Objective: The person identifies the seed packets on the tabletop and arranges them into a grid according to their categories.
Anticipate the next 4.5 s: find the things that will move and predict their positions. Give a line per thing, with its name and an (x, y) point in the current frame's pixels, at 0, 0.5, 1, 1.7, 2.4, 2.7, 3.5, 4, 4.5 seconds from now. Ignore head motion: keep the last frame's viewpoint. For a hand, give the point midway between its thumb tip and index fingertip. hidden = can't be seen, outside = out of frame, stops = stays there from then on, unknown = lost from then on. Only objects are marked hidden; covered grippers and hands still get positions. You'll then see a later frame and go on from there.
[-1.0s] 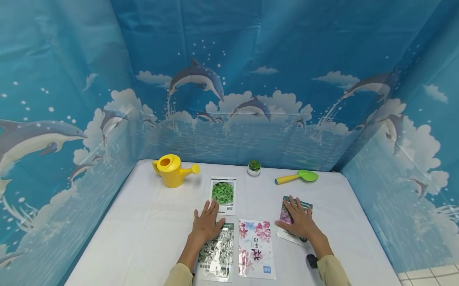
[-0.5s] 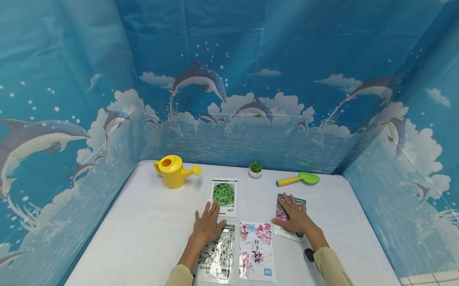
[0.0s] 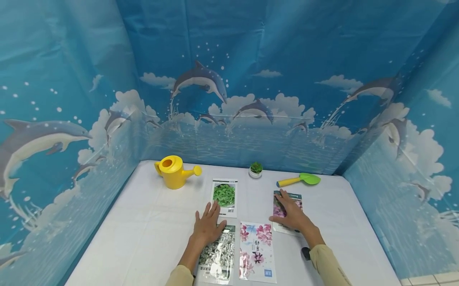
purple flower seed packet with green header: (288, 213) (287, 211) (281, 209) (275, 204) (268, 202) (264, 201) (255, 198) stops
right hand: (279, 206) (289, 212) (283, 209) (276, 205) (270, 202) (265, 202) (257, 199) (256, 198) (256, 211)

